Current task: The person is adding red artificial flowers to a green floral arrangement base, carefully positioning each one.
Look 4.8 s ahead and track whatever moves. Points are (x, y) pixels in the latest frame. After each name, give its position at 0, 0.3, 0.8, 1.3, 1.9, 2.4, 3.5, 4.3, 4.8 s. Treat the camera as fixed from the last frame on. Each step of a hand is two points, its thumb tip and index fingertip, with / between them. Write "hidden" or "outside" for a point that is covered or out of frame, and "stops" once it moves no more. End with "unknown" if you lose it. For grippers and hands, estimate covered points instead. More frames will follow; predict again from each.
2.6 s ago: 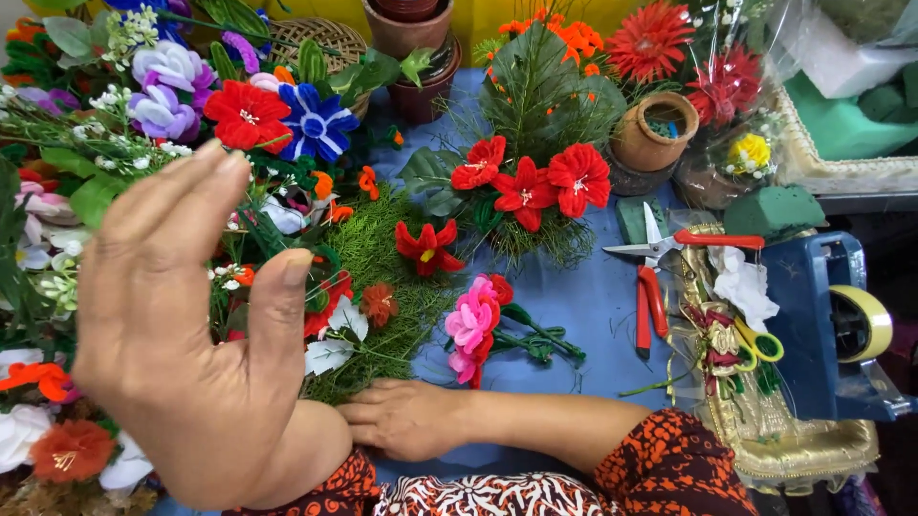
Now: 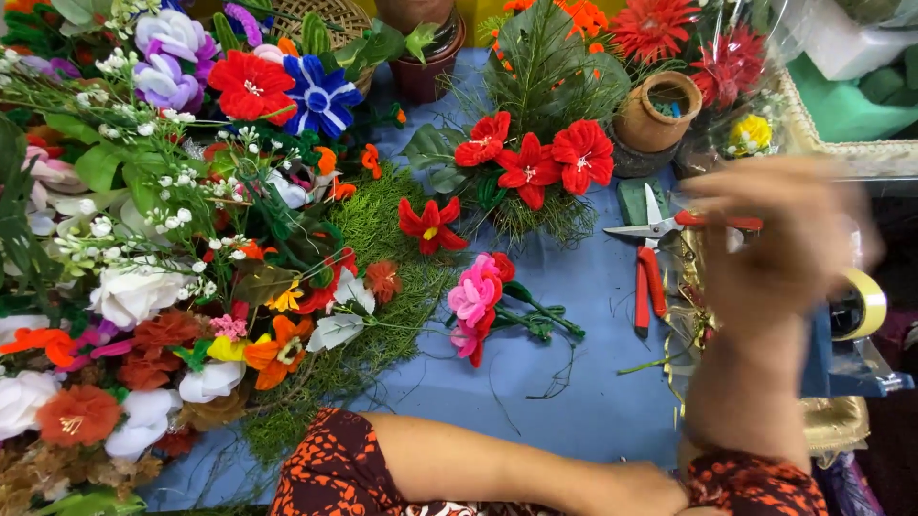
red flower with yellow center: (429, 228) (429, 228) (429, 228) (429, 228) (429, 228) (429, 228) (429, 228) (438, 221) (410, 198)
pink and red flower bunch: (483, 304) (483, 304) (483, 304) (483, 304) (483, 304) (483, 304) (513, 296) stops
right hand: (713, 190)/(706, 200) (476, 281)/(479, 278) (379, 402)/(366, 393) (363, 487)/(333, 480) (352, 507)/(382, 487) (495, 376)/(490, 363) (542, 314)/(533, 253) stops

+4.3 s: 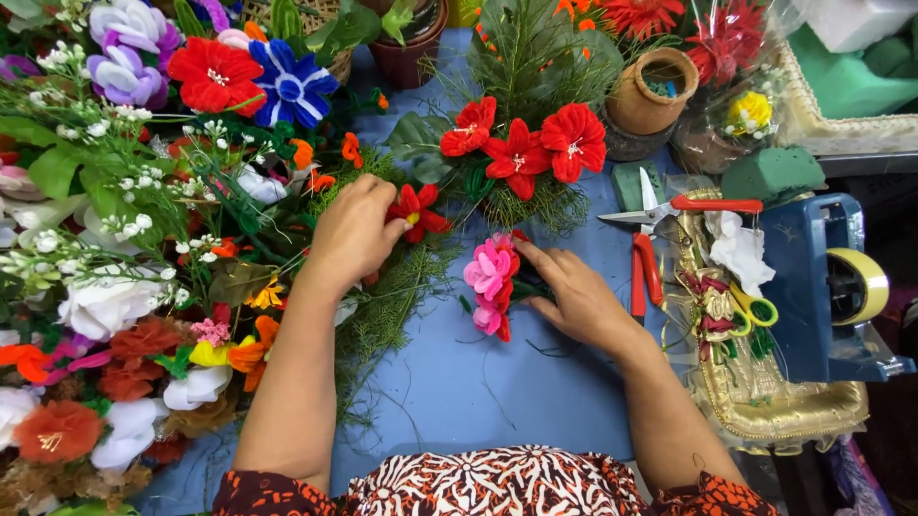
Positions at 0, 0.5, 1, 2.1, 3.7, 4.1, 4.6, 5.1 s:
red flower with yellow center: (416, 214) (382, 193) (368, 192) (391, 231) stops
pink and red flower bunch: (496, 282) (493, 284) (505, 295) (495, 317) stops
sprig of tiny white blossoms: (112, 209) (112, 209) (112, 209) (112, 209) (112, 209) (112, 209) (78, 194) (17, 159)
left hand: (402, 228)/(393, 210) (365, 199)/(358, 194) (342, 197)/(348, 185) (397, 333)/(396, 291) outside (258, 228)/(202, 188) (287, 228)/(266, 207) (177, 127)/(145, 92)
right hand: (525, 301)/(516, 240) (526, 302)/(516, 240) (545, 308)/(521, 236) (525, 325)/(506, 264) (522, 323)/(504, 264) (525, 323)/(505, 267) (528, 323)/(512, 273) (526, 323)/(512, 273)

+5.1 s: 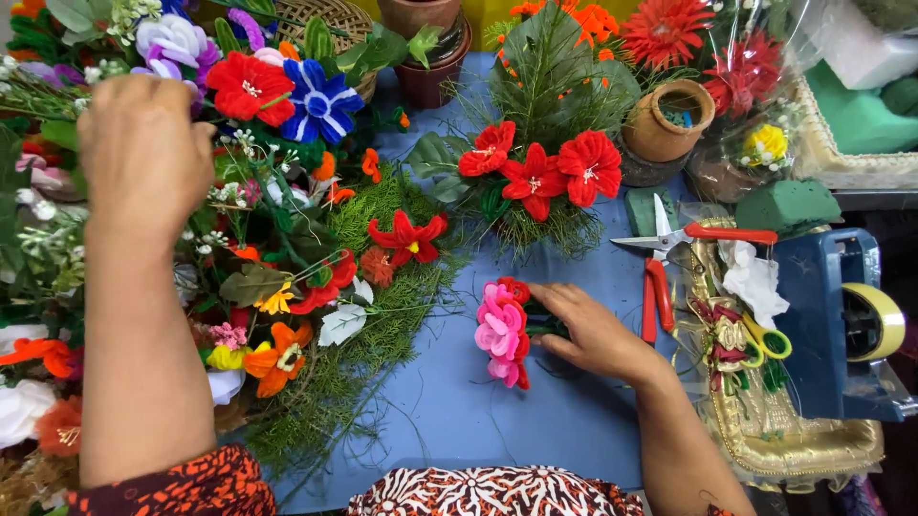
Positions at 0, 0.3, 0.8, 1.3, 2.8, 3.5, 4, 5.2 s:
red flower with white stamens: hidden hidden hidden hidden hidden (61, 33) (170, 64) (448, 244)
sprig of tiny white blossoms: (69, 158) (75, 169) (88, 172) (88, 208) (144, 223) stops
left hand: (215, 132)/(188, 98) (228, 172)/(232, 158) (199, 203)/(195, 212) (214, 226)/(217, 202) (100, 128)/(80, 127) (102, 51)/(78, 29) (228, 97)/(233, 86) (476, 261)/(472, 253)

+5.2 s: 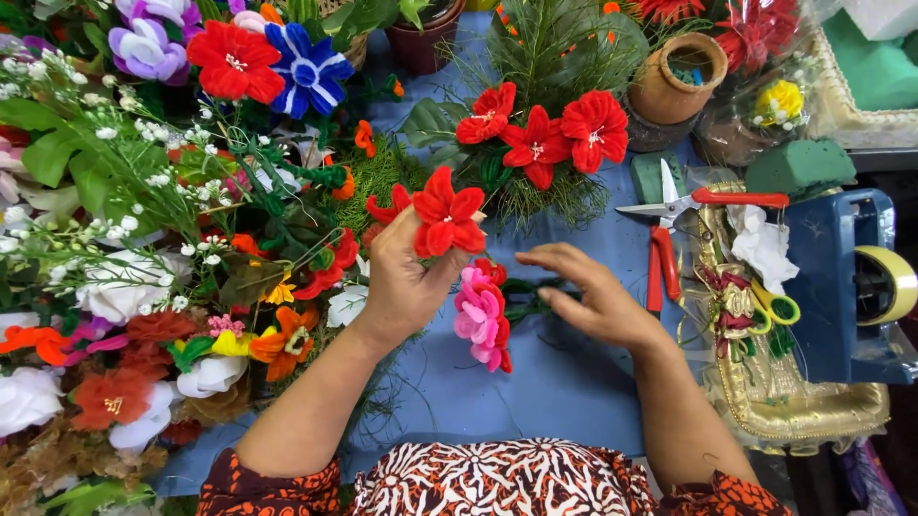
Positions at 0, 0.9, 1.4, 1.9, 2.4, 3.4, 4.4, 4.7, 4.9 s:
red flower with white stamens: (448, 216) (479, 240) (477, 230) (495, 249) (365, 214) (247, 115) (302, 80) (307, 80) (314, 82)
left hand: (477, 234)/(472, 225) (511, 256)/(499, 255) (510, 251)/(502, 249) (512, 274)/(500, 264) (431, 233)/(419, 231) (330, 146)/(334, 133) (331, 100)/(351, 96) (334, 102)/(354, 98) (343, 104)/(363, 101)
right hand: (539, 294)/(517, 257) (522, 277)/(509, 275) (516, 278)/(511, 280) (512, 295)/(512, 289) (556, 237)/(573, 225) (541, 237)/(576, 213) (600, 176)/(598, 162) (586, 170)/(584, 153) (583, 172)/(572, 155)

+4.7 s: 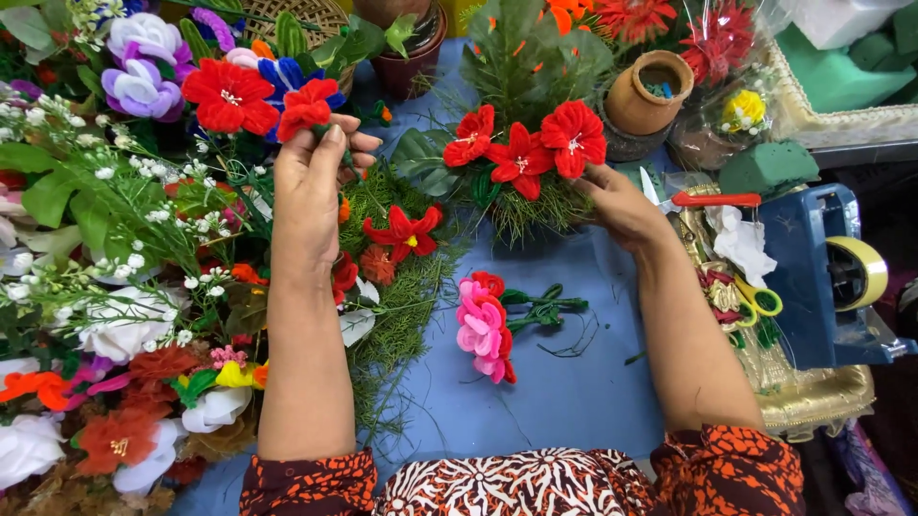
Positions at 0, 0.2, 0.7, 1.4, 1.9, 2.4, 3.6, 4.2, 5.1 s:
red flower with white stamens: (308, 110) (316, 112) (305, 114) (433, 165) (415, 170) (403, 166) (448, 187) (442, 187) (497, 193)
left hand: (336, 130)/(354, 125) (344, 131)/(363, 127) (342, 140)/(354, 125) (461, 191)/(455, 166) (471, 205)/(467, 175) (457, 197)/(476, 184) (492, 215)/(478, 197) (479, 198)/(482, 200) (517, 206)/(514, 219)
right hand: (573, 181)/(569, 164) (571, 182)/(559, 167) (562, 165)/(550, 165) (627, 177)/(619, 155) (510, 248)/(491, 229) (512, 247)/(500, 260) (497, 238)/(482, 243) (502, 231)/(483, 236) (502, 238)/(484, 235)

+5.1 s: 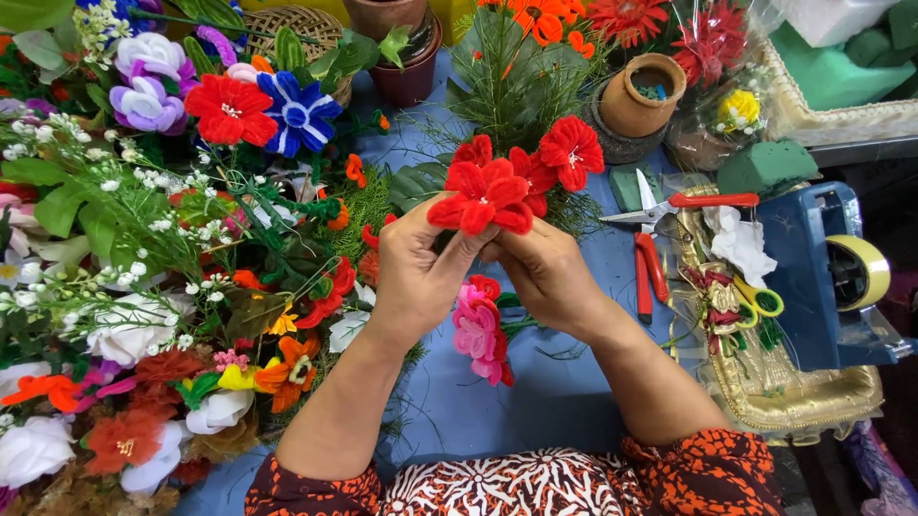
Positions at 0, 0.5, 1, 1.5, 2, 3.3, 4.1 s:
red flower with white stamens: (483, 199) (489, 203) (478, 192) (516, 221) (554, 126) (527, 231) (532, 235)
left hand: (499, 212)/(497, 225) (505, 225)/(508, 214) (487, 214)/(497, 206) (490, 237)/(525, 216) (541, 174)/(581, 121) (514, 242)/(533, 228) (512, 239)/(529, 232)
right hand: (493, 243)/(475, 241) (498, 241)/(474, 236) (492, 241)/(466, 226) (584, 206)/(558, 200) (622, 202)/(604, 195) (552, 205)/(536, 190) (556, 199)/(548, 190)

